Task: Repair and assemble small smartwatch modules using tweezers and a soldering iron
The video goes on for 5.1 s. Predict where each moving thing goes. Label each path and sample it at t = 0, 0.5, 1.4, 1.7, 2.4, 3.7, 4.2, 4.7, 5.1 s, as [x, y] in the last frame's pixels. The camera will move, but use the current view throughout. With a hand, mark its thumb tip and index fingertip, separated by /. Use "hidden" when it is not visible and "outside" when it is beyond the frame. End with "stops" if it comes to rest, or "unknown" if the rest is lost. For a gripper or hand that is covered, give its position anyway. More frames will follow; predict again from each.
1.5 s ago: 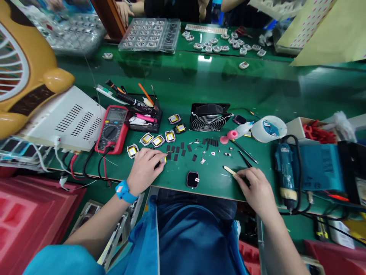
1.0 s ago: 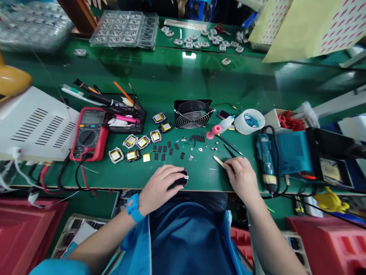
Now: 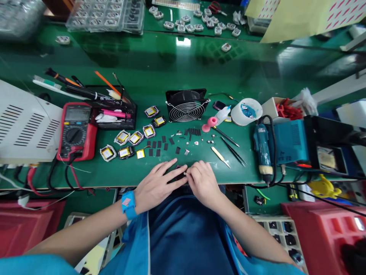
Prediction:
smartwatch module with yellow-edged battery: [180, 173] [179, 171] [176, 166] [176, 167] [189, 174] [191, 172] [194, 172] [193, 173] [193, 176]
black tweezers: [234, 153] [234, 153] [232, 150] [235, 147] [226, 178] [215, 199] [218, 196] [238, 170] [221, 185]
small white sticker: [185, 173] [198, 152] hidden hidden hidden hidden hidden hidden hidden
left hand: [173, 183]/[188, 179] [179, 183]/[189, 174] [176, 165]/[177, 158] [181, 173]/[180, 161] [187, 178]/[191, 173] [189, 179]/[193, 172] [186, 177]/[195, 174] [191, 171]/[197, 170] [194, 172]/[199, 172]
right hand: [187, 171]/[188, 177] [199, 153]/[197, 157] [234, 149]/[233, 152] [232, 151]/[232, 153] [210, 175]/[206, 173] [198, 189]/[192, 185] [200, 188]/[195, 186] [216, 171]/[214, 172] [202, 183]/[200, 183]

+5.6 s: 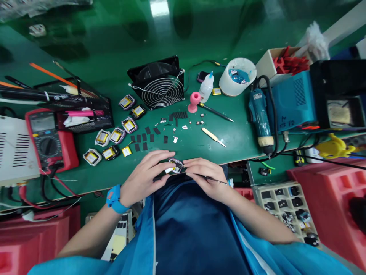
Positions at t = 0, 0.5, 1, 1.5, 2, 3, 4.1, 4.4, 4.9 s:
black tweezers: [207, 177] [201, 183] [202, 184] [209, 168] [210, 162] [176, 145] [201, 148] stops
left hand: [169, 171]/[177, 166] [172, 171]/[176, 170] [176, 174]/[177, 170] [177, 175]/[179, 168] [177, 174]/[179, 168] [150, 158]/[151, 160] [168, 166]/[170, 167] [163, 165]/[167, 161] [162, 168]/[164, 170]
right hand: [189, 175]/[183, 174] [186, 179]/[179, 179] [187, 179]/[178, 179] [193, 167]/[188, 168] [194, 162]/[193, 163] [162, 146]/[159, 149] [169, 179]/[174, 166] [179, 174]/[171, 170] [178, 174]/[173, 174]

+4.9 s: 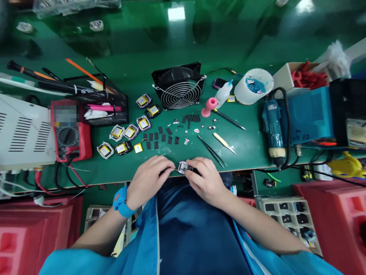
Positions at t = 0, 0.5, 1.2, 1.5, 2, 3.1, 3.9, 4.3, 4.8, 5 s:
black tweezers: [213, 152] [210, 150] [232, 160] [214, 176] [212, 177] [213, 183] [214, 184] [213, 185] [210, 176] [216, 171]
left hand: [173, 167]/[174, 169] [182, 174]/[184, 174] [183, 173]/[180, 174] [182, 173]/[181, 175] [183, 173]/[185, 173] [183, 174]/[190, 170] [182, 174]/[188, 172] [183, 173]/[189, 170] [181, 174]/[189, 172] [181, 173]/[188, 173]
right hand: [188, 175]/[183, 174] [208, 152]/[212, 152] [215, 162]/[216, 163] [199, 176]/[195, 176] [194, 176]/[188, 178] [196, 179]/[189, 178] [197, 179]/[190, 178] [197, 179]/[191, 178] [197, 175]/[193, 176] [199, 172]/[196, 173]

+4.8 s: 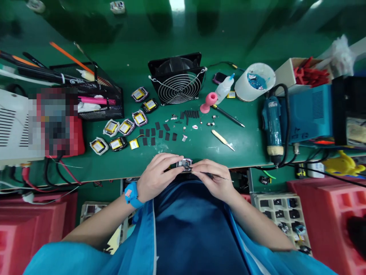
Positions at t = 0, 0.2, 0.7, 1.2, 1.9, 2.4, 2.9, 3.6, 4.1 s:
smartwatch module with yellow-edged battery: [185, 165] [185, 164] [183, 165] [182, 165] [181, 158] stops
black tweezers: [208, 174] [214, 169] [228, 149] [237, 135] [236, 143] [236, 143] [236, 143] [216, 140] [198, 133]
left hand: [179, 171]/[186, 169] [178, 170]/[185, 170] [167, 171]/[169, 160] [164, 163]/[166, 164] [185, 170]/[182, 166] [179, 167]/[183, 159] [180, 169]/[185, 165] [178, 169]/[181, 167] [178, 170]/[181, 167]
right hand: [195, 172]/[191, 173] [197, 170]/[194, 171] [212, 154]/[212, 161] [232, 142]/[240, 148] [183, 169]/[180, 168] [187, 175]/[178, 172] [201, 158]/[206, 153] [207, 143]/[212, 140] [180, 135]/[183, 134]

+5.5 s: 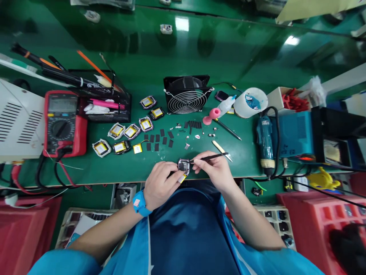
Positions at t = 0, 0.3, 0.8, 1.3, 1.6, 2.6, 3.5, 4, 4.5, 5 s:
black tweezers: [209, 157] [210, 157] [207, 155] [210, 156] [210, 156] [211, 165] [207, 170] [207, 171] [215, 166] [212, 173]
left hand: [181, 175]/[184, 174] [181, 175]/[184, 173] [180, 175]/[183, 175] [181, 175]/[186, 173] [182, 175]/[187, 173] [181, 175]/[186, 172] [179, 174]/[182, 175] [180, 175]/[183, 175] [172, 167]/[181, 169] [179, 177]/[183, 171]
right hand: [194, 160]/[195, 161] [195, 158]/[195, 160] [198, 157]/[198, 159] [196, 156]/[196, 159] [197, 156]/[196, 159] [196, 165]/[193, 167] [193, 170]/[188, 172] [194, 170]/[189, 172] [200, 165]/[194, 164] [196, 171]/[190, 170]

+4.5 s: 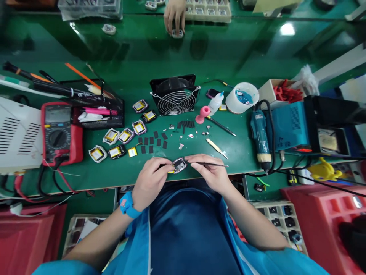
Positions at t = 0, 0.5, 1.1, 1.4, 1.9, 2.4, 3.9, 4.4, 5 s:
black tweezers: [207, 164] [204, 172] [199, 172] [198, 172] [201, 170] [201, 171] [202, 170] [232, 143] [225, 150]
left hand: [165, 168]/[174, 170] [173, 178]/[177, 171] [175, 176]/[177, 169] [175, 175]/[180, 169] [175, 175]/[179, 169] [175, 175]/[180, 170] [174, 175]/[178, 172] [167, 178]/[173, 170] [169, 172]/[175, 164]
right hand: [191, 164]/[186, 164] [188, 170]/[182, 170] [186, 171]/[181, 173] [187, 171]/[181, 173] [188, 170]/[183, 172] [187, 171]/[180, 173] [187, 169]/[183, 171] [227, 148]/[233, 153] [174, 173]/[174, 175]

